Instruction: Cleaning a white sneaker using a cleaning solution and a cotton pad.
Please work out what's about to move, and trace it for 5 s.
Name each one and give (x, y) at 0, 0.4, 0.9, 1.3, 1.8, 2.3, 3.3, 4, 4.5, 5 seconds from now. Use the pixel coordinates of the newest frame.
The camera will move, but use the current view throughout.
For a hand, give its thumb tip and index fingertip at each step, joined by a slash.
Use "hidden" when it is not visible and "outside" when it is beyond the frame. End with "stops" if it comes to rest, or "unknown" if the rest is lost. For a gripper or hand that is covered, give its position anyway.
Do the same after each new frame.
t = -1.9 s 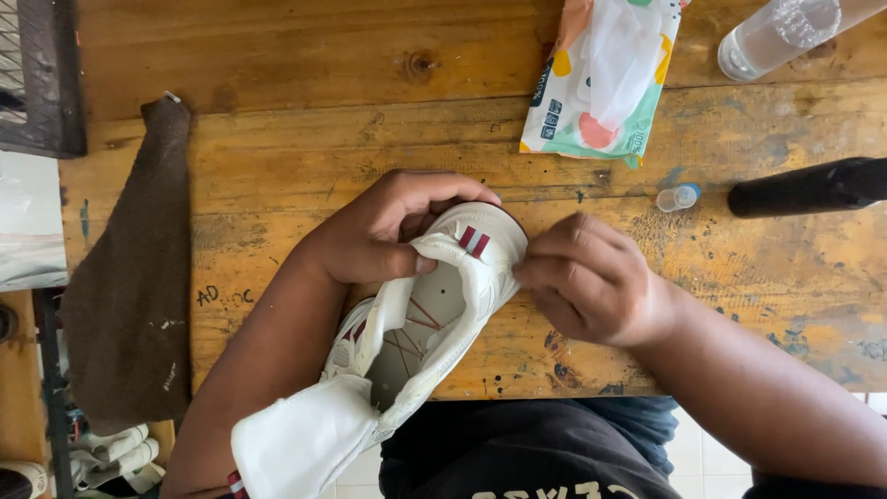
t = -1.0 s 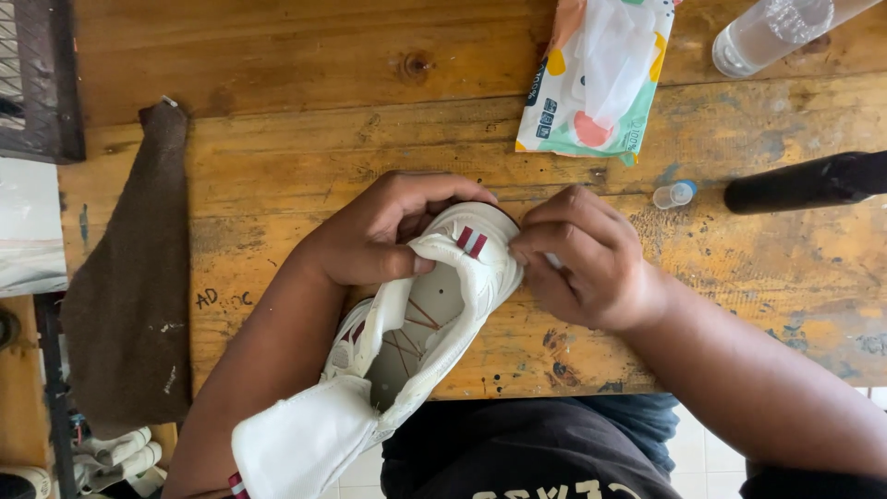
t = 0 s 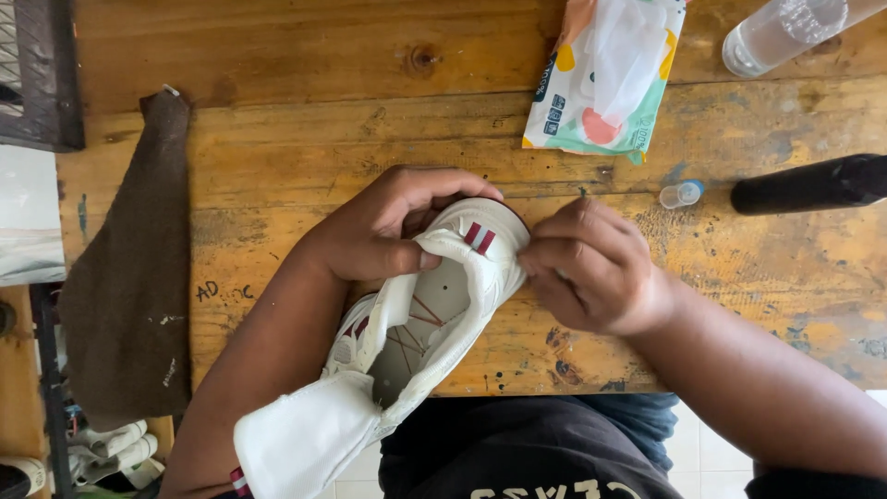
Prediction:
small folded white cotton pad: (527, 258) (556, 277) (563, 264) (552, 230) (532, 236) (528, 236) (552, 245) (549, 245) hidden hidden
right hand: (538, 255)/(522, 259) (537, 258)/(521, 266) (545, 244)/(526, 253) (543, 225)/(543, 228) (526, 235)/(522, 230) (528, 230)/(522, 229) (526, 235)/(520, 242) (524, 236)/(516, 240) (530, 239)/(520, 244) (531, 239)/(520, 243)

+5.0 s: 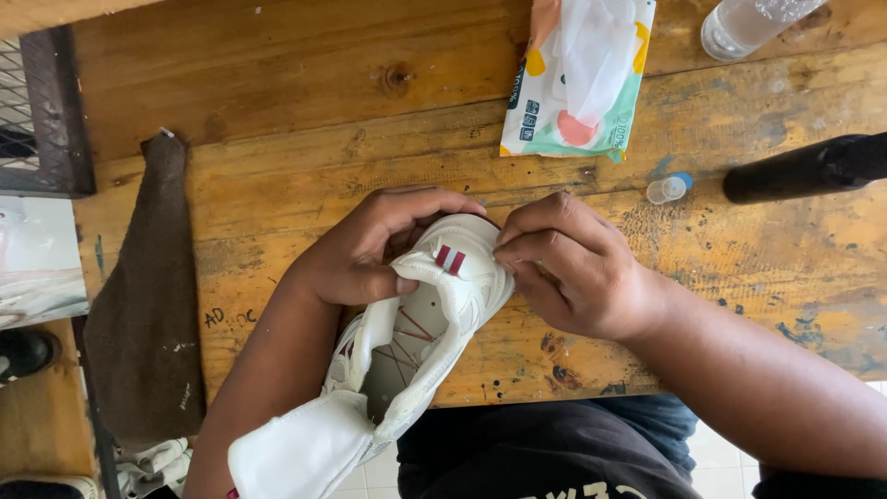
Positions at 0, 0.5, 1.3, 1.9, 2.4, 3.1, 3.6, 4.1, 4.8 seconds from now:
white sneaker with maroon stripes: (395, 347) (396, 347) (390, 375) (396, 369) (393, 366) (382, 370) stops
small folded white cotton pad: hidden hidden (518, 287) (527, 260) (532, 264) (509, 280) (509, 281) (500, 295) (500, 284)
left hand: (411, 284)/(480, 214) (408, 282)/(479, 215) (404, 300)/(504, 246) (416, 301)/(499, 242) (418, 300)/(505, 248) (407, 295)/(500, 245) (407, 296)/(498, 244) (405, 297)/(499, 241) (413, 301)/(498, 243)
right hand: (507, 254)/(498, 258) (532, 251)/(513, 259) (524, 292)/(522, 279) (517, 279)/(500, 245) (525, 285)/(510, 281) (526, 286)/(512, 284) (521, 289)/(512, 290) (521, 303)/(505, 294) (520, 288)/(506, 285)

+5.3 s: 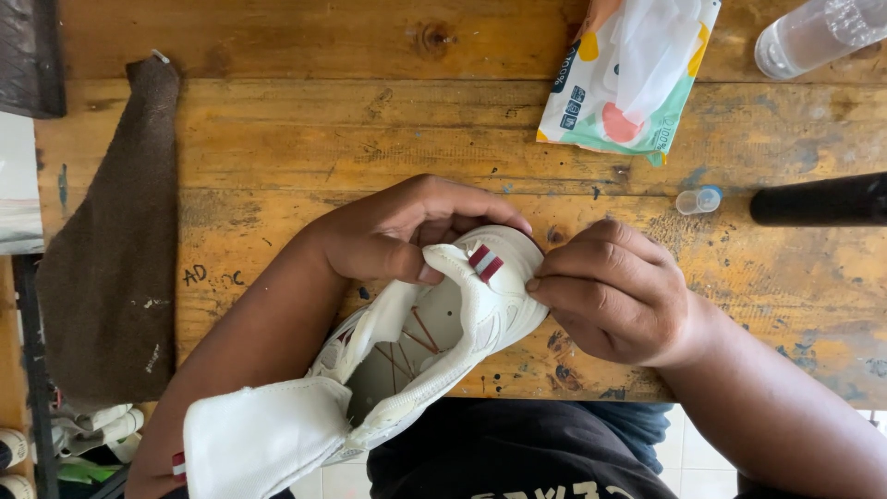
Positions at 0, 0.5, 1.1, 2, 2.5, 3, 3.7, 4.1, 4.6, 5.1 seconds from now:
small folded white cotton pad: (531, 287) (549, 275) hidden hidden hidden hidden hidden hidden (596, 256) (574, 246)
right hand: (556, 298)/(536, 286) (564, 277)/(558, 276) (555, 289)/(540, 283) (559, 288)/(547, 277) (546, 298)/(536, 290) (556, 297)/(555, 293) (548, 311)/(536, 304) (549, 325)/(543, 317) (608, 253)/(606, 248) (579, 245)/(577, 238)

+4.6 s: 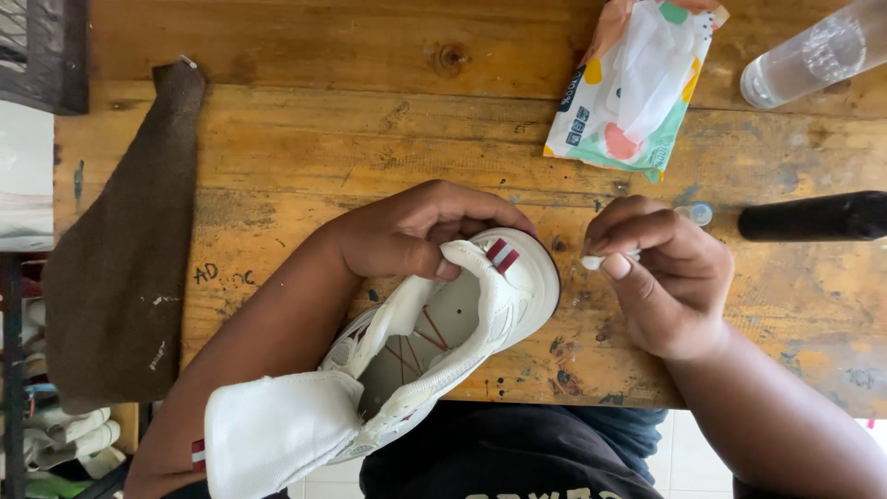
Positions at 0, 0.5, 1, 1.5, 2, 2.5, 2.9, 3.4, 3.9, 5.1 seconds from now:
small folded white cotton pad: (599, 261) (578, 251) (542, 274) hidden hidden hidden hidden hidden hidden hidden
right hand: (610, 258)/(607, 254) (583, 250)/(581, 244) (553, 274)/(548, 266) (552, 277)/(541, 277) (559, 287)/(542, 289) (551, 311)/(539, 300) (570, 290)/(562, 290) (556, 291)/(551, 285) (557, 292)/(547, 283) (552, 300)/(542, 287)

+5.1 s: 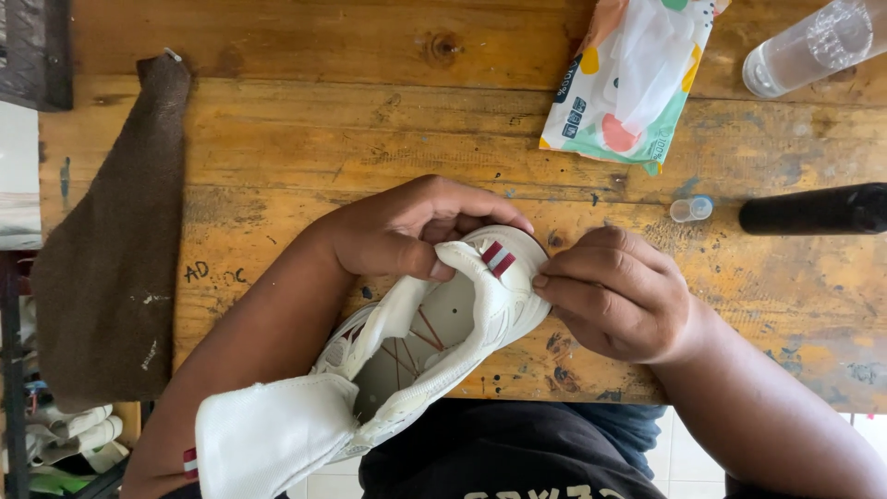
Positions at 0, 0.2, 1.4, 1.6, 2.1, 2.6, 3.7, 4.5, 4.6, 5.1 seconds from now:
small folded white cotton pad: hidden hidden (569, 278) (573, 274) (565, 277) (547, 281) (576, 252) (534, 300) (530, 293) (530, 288)
left hand: (456, 274)/(532, 230) (454, 273)/(530, 231) (442, 260)/(529, 228) (430, 259)/(534, 233) (438, 259)/(544, 236) (454, 265)/(539, 234) (454, 280)/(520, 210) (449, 282)/(510, 209) stops
right hand: (551, 297)/(540, 284) (550, 299)/(542, 282) (592, 280)/(586, 280) (595, 271)/(588, 273) (581, 280)/(577, 274) (572, 285)/(554, 281) (563, 258)/(569, 253) (540, 302)/(536, 290) (540, 300)/(539, 291) (535, 294)/(535, 291)

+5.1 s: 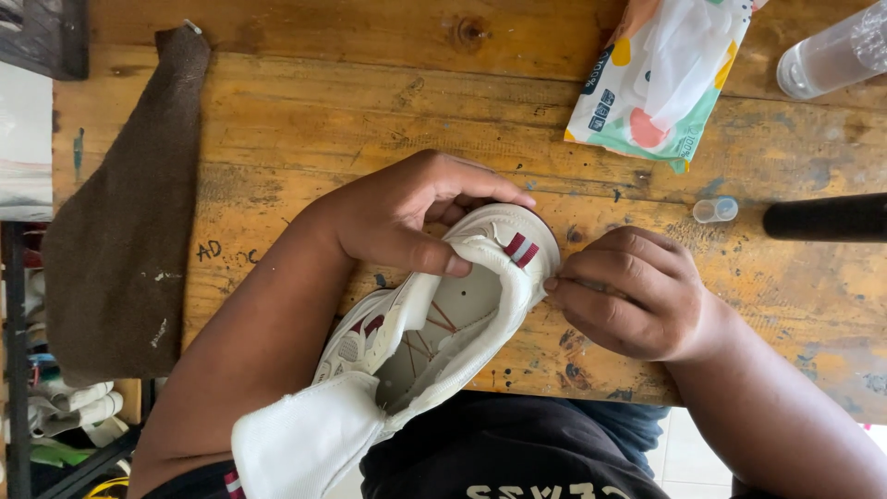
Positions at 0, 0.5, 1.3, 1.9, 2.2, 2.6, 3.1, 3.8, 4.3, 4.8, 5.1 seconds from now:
small folded white cotton pad: (551, 284) (550, 280) (566, 285) (560, 260) (560, 249) (559, 250) (556, 251) (528, 246) hidden hidden hidden
left hand: (468, 271)/(531, 203) (470, 272)/(535, 203) (473, 270)/(530, 199) (454, 240)/(515, 173) (534, 270)/(523, 141) (532, 275)/(509, 167) (504, 261)/(493, 195) (496, 256)/(490, 199) stops
right hand: (555, 289)/(555, 286) (556, 285)/(555, 264) (548, 283)/(559, 272) (561, 245)/(568, 243) (558, 245)/(565, 237) (550, 248)/(562, 237) (542, 251)/(553, 237) (540, 247)/(545, 244) (545, 235)/(548, 237) stops

